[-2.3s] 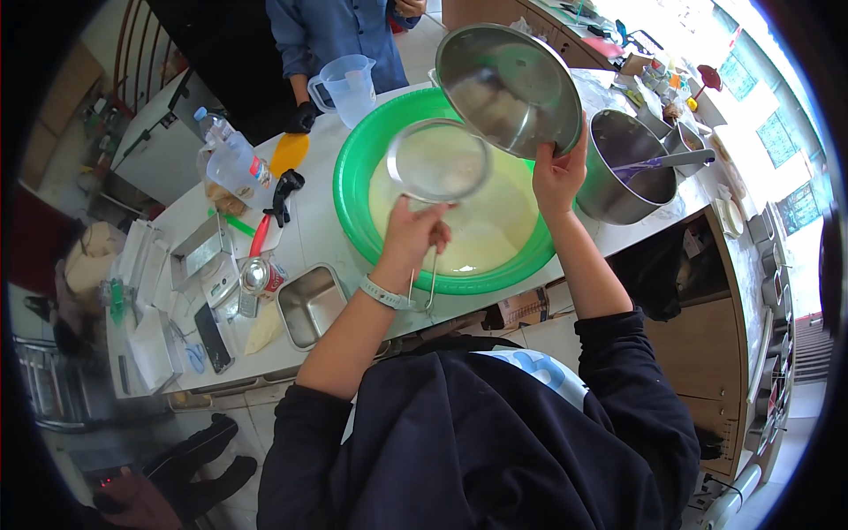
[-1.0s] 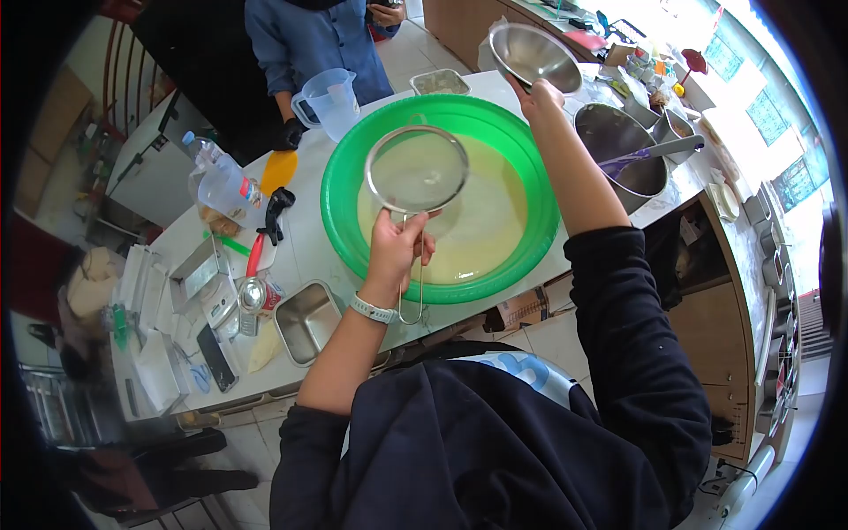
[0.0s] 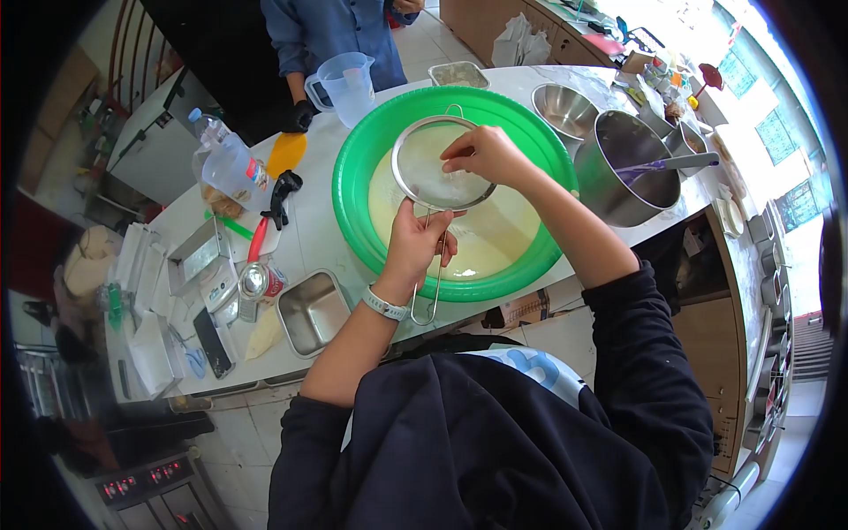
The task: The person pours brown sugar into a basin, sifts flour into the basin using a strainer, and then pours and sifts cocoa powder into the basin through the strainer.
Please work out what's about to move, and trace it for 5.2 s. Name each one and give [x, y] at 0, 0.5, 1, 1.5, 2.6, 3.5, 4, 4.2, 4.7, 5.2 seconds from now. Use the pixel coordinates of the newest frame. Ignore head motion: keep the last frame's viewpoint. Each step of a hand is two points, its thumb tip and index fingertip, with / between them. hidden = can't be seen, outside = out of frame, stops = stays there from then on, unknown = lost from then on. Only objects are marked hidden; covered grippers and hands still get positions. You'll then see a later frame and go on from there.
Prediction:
metal mesh strainer: [444, 163] [436, 164] [446, 169] [452, 173] [482, 174] [397, 220] [449, 193] [471, 147] [250, 444] [151, 451]
left hand: [452, 212]/[441, 194] [449, 212]/[436, 195] [455, 217]/[443, 200] [454, 220]/[441, 200] [468, 236]/[455, 198] [409, 282]/[400, 254] [450, 350]/[381, 316] [390, 451]/[354, 433] outside outside
right hand: [452, 168]/[451, 157] [462, 175]/[448, 168] [474, 187]/[448, 169] [519, 215]/[473, 213] [519, 247]/[511, 187] [490, 251]/[497, 214] [462, 226]/[432, 234] [449, 178]/[462, 194] [242, 430]/[262, 454] [151, 439]/[159, 461]

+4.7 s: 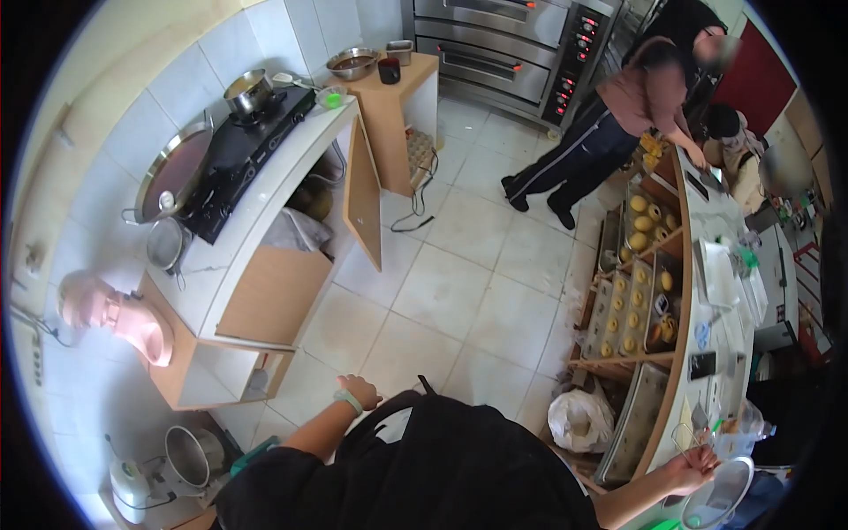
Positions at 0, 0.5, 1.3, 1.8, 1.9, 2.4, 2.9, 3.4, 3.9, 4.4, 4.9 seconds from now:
metal mesh strainer: [718, 496] [746, 314] [687, 162] [702, 244] [690, 266] [618, 324] [546, 495] outside outside outside outside
square steel container of cocoa powder: [399, 52] [399, 52] [396, 59] [402, 44] [414, 37] [542, 229] [535, 419] [618, 518] [635, 520] [678, 526] [689, 524]
left hand: [379, 399]/[367, 391] [428, 203]/[419, 217] [388, 50]/[381, 52] [392, 32]/[389, 32] [404, 23]/[402, 23] [562, 192]/[567, 193] [584, 398]/[584, 397] [649, 495]/[627, 512] [640, 529]/outside [703, 512]/[695, 524] [713, 517]/[704, 528]
right hand: [717, 473]/[704, 469] [739, 305]/[730, 287] [682, 175]/[671, 160] [690, 246]/[680, 235] [672, 259]/[667, 254] [563, 286]/[567, 300] [520, 448]/[517, 447] outside outside outside outside

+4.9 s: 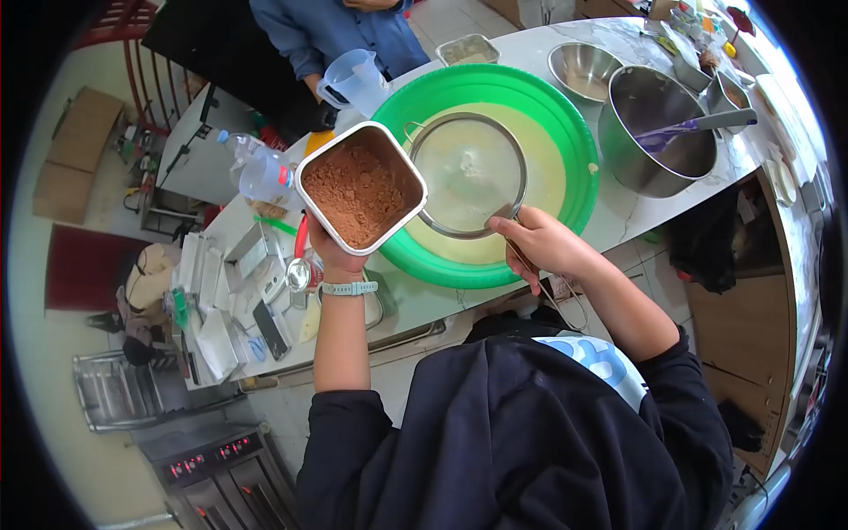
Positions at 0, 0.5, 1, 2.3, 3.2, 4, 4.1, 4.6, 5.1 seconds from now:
metal mesh strainer: [466, 175] [519, 128] [473, 174] [484, 146] [470, 143] [472, 133] [481, 124] [465, 131] [476, 128]
square steel container of cocoa powder: [360, 187] [374, 179] [401, 164] [380, 139] [364, 159] [379, 158] stops
left hand: [301, 209]/[333, 170] [321, 194]/[361, 159] [368, 158]/[381, 141] [329, 156]/[365, 133] [325, 179]/[346, 152] [365, 174]/[345, 167] [376, 174]/[350, 168] [386, 173]/[353, 157] [385, 173]/[350, 163]
right hand: [494, 227]/[510, 254] [532, 180]/[525, 192] [493, 215]/[502, 239] [510, 188]/[517, 205] [503, 175]/[517, 192] [501, 165]/[494, 177] [501, 159]/[491, 171] [491, 164]/[482, 177] [493, 171]/[482, 183]

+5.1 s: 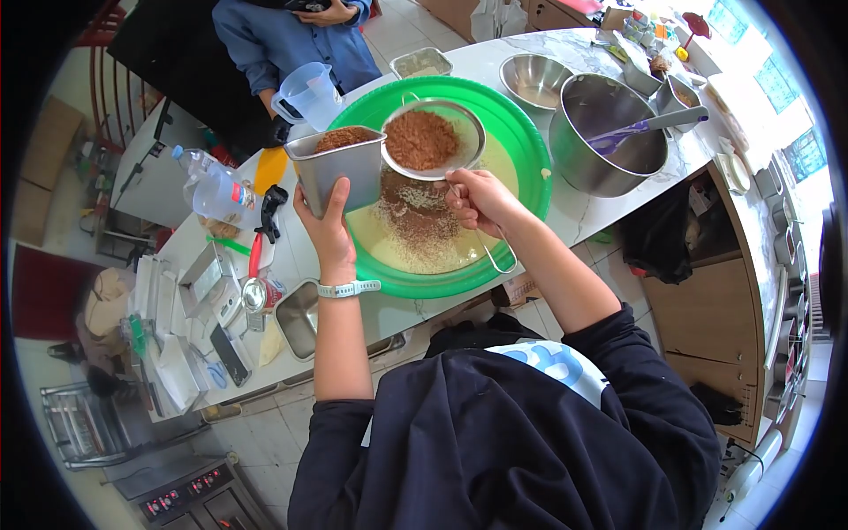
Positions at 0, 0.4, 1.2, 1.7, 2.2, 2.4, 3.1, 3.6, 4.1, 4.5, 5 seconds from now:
metal mesh strainer: [432, 138] [430, 135] [415, 145] [425, 133] [415, 143] stops

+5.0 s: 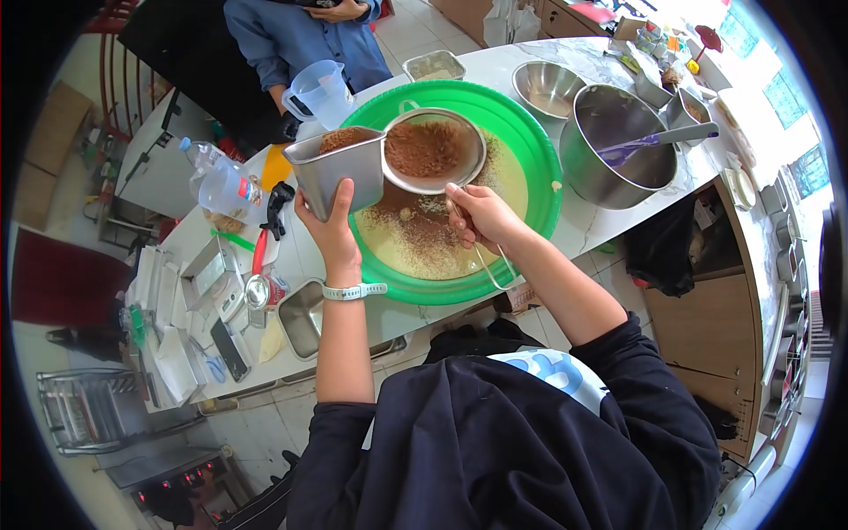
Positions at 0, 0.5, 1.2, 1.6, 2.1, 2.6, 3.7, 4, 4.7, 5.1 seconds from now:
metal mesh strainer: [432, 150] [428, 146] [440, 137] [439, 141] [426, 147] [412, 161] [432, 148] [424, 154] [429, 152] [426, 161]

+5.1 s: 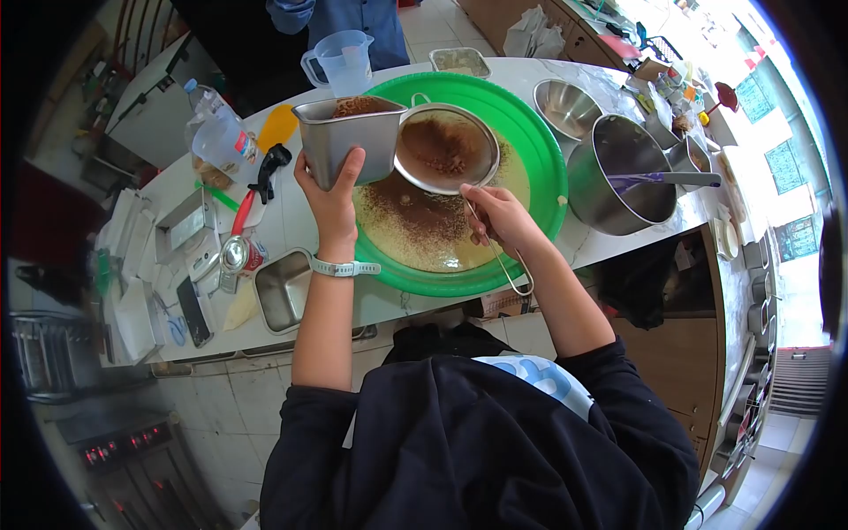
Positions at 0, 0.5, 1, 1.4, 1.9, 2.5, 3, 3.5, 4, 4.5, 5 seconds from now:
metal mesh strainer: [445, 148] [460, 140] [454, 139] [452, 139] [465, 133] [460, 146] [477, 152] [476, 143] [431, 156] [468, 150] [448, 161]
square steel container of cocoa powder: [348, 138] [354, 140] [358, 139] [358, 140] [321, 143] stops
left hand: [360, 156]/[312, 146] [366, 158]/[315, 145] [368, 158]/[315, 143] [369, 160]/[315, 144] [279, 164]/[312, 137] stops
right hand: [468, 181]/[470, 207] [473, 177]/[471, 201] [468, 182]/[470, 208] [465, 183]/[469, 208] [490, 173]/[499, 202] [490, 182]/[500, 208] [511, 188]/[521, 217] [500, 183]/[510, 209] [469, 176]/[480, 202] [498, 190]/[517, 219] [487, 192]/[508, 216]

